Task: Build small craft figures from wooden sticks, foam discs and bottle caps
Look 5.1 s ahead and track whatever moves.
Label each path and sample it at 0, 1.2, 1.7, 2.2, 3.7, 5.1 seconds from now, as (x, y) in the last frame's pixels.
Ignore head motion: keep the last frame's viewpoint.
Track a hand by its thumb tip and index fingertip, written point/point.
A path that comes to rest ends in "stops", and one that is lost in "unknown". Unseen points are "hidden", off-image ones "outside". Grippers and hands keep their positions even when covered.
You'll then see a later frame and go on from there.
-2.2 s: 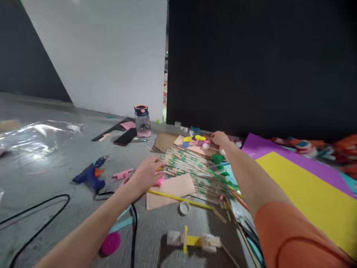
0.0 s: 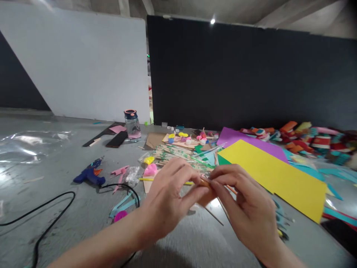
brown clay in clear plastic packet: (206, 194) (202, 173) (208, 173) (208, 173) (210, 172) (199, 168)
left hand: (205, 187)/(200, 187) (198, 178)/(200, 189) (205, 178)/(206, 181) (205, 178)/(206, 181) (203, 178)/(201, 183) (198, 182)/(199, 190)
right hand: (215, 182)/(213, 190) (203, 184)/(203, 163) (208, 181)/(208, 163) (208, 182)/(209, 163) (207, 182)/(211, 162) (204, 185)/(202, 183)

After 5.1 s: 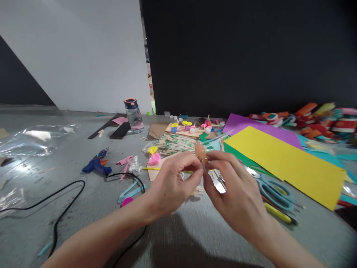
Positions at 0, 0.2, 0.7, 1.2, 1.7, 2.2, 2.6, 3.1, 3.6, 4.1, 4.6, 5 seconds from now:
brown clay in clear plastic packet: (201, 155) (200, 155) (200, 155) (199, 156) (200, 160) (204, 172) (202, 170) (199, 171) (202, 159) (203, 163) (200, 158) (197, 161)
left hand: (200, 169)/(202, 177) (200, 169)/(202, 178) (204, 171)/(200, 177) (203, 171)/(200, 179) (202, 175)/(199, 182) (212, 185)/(214, 151) (199, 175)/(207, 155) (202, 176)/(209, 156) (190, 148)/(190, 152) (197, 156)/(195, 160) (189, 145)/(182, 151) (192, 146)/(185, 150)
right hand: (207, 172)/(204, 170) (204, 172)/(204, 169) (208, 171)/(206, 178) (207, 172)/(208, 179) (215, 165)/(217, 174) (218, 170)/(220, 173) (210, 173)/(206, 170) (204, 175)/(202, 168) (217, 164)/(215, 157) (212, 170)/(208, 160) (214, 167)/(215, 160) (211, 172)/(214, 178)

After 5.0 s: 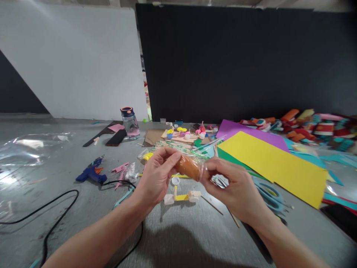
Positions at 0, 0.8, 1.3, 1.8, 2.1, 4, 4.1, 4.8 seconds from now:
brown clay in clear plastic packet: (190, 167) (187, 166) (159, 172) (147, 176) stops
small piece of brown clay: hidden (208, 180) (216, 174) hidden hidden hidden hidden hidden
left hand: (184, 152)/(179, 157) (180, 151)/(177, 154) (160, 159)/(158, 159) (190, 168)/(213, 172) (167, 154)/(195, 152) (126, 152)/(159, 129) unknown
right hand: (204, 177)/(206, 182) (209, 186)/(205, 186) (225, 178)/(211, 174) (188, 200)/(181, 200) (176, 240)/(168, 191) (88, 224)/(130, 126) (111, 193)/(147, 116) (179, 171)/(170, 130)

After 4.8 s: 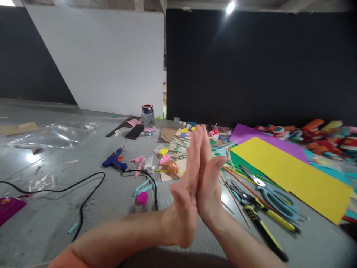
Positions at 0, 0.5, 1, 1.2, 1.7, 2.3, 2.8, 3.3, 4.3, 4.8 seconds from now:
small piece of brown clay: hidden (196, 191) (194, 186) (195, 186) (196, 185) (224, 169) (225, 171) (226, 172) (210, 190) (208, 188)
left hand: (169, 183)/(197, 136) (163, 152)/(205, 132) (154, 143)/(203, 127) (149, 134)/(194, 125) (172, 137)/(204, 127) (225, 173)/(226, 172) (224, 174)/(229, 171) (228, 176)/(226, 166) (215, 195)/(207, 189) (211, 192)/(207, 186)
right hand: (218, 158)/(202, 126) (225, 150)/(207, 123) (240, 149)/(210, 122) (195, 172)/(183, 154) (198, 185)/(196, 186) (227, 173)/(224, 169) (226, 178)/(225, 164) (228, 173)/(225, 173) (210, 185)/(212, 189) (208, 183)/(212, 186)

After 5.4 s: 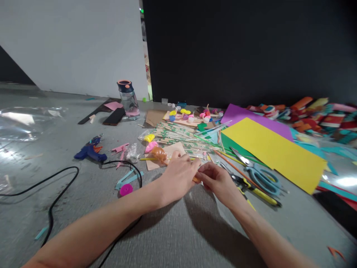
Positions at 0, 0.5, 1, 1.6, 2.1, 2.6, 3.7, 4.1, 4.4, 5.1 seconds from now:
small piece of brown clay: (196, 179) (196, 178) (196, 178) (195, 177) (195, 177) (196, 172) (196, 173) (195, 172) stops
left hand: (197, 178)/(197, 170) (194, 175)/(197, 169) (196, 176)/(198, 169) (194, 176)/(198, 168) (194, 176)/(197, 169) (199, 182)/(199, 173) (198, 169)/(199, 166) (200, 173)/(196, 178) (197, 160)/(194, 163) (181, 136)/(177, 148)
right hand: (194, 172)/(200, 174) (196, 171)/(201, 174) (200, 172)/(199, 177) (197, 177)/(195, 178) (199, 176)/(196, 178) (201, 179)/(200, 172) (196, 176)/(196, 175) (196, 175)/(197, 177) (196, 175)/(195, 170) (231, 154)/(231, 165)

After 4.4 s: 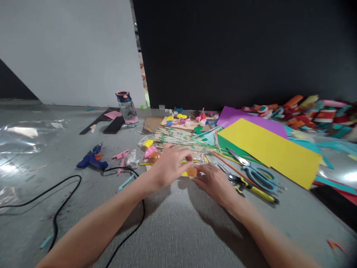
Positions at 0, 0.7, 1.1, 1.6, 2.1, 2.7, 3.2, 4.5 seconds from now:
brown clay in clear plastic packet: (155, 157) (155, 157) (155, 157) (155, 157) (158, 165) (190, 190) (201, 211) (209, 191)
left hand: (193, 162)/(191, 165) (176, 140)/(173, 152) (122, 91)/(127, 94) (147, 141)/(145, 137) (158, 169)/(162, 161) (184, 187)/(199, 171) (192, 202)/(200, 180) (189, 189)/(194, 191)
right hand: (195, 177)/(193, 172) (224, 155)/(226, 165) (230, 149)/(230, 155) (220, 157)/(218, 160) (213, 161)/(212, 165) (204, 181)/(198, 184) (203, 184)/(209, 197) (201, 199)/(194, 175)

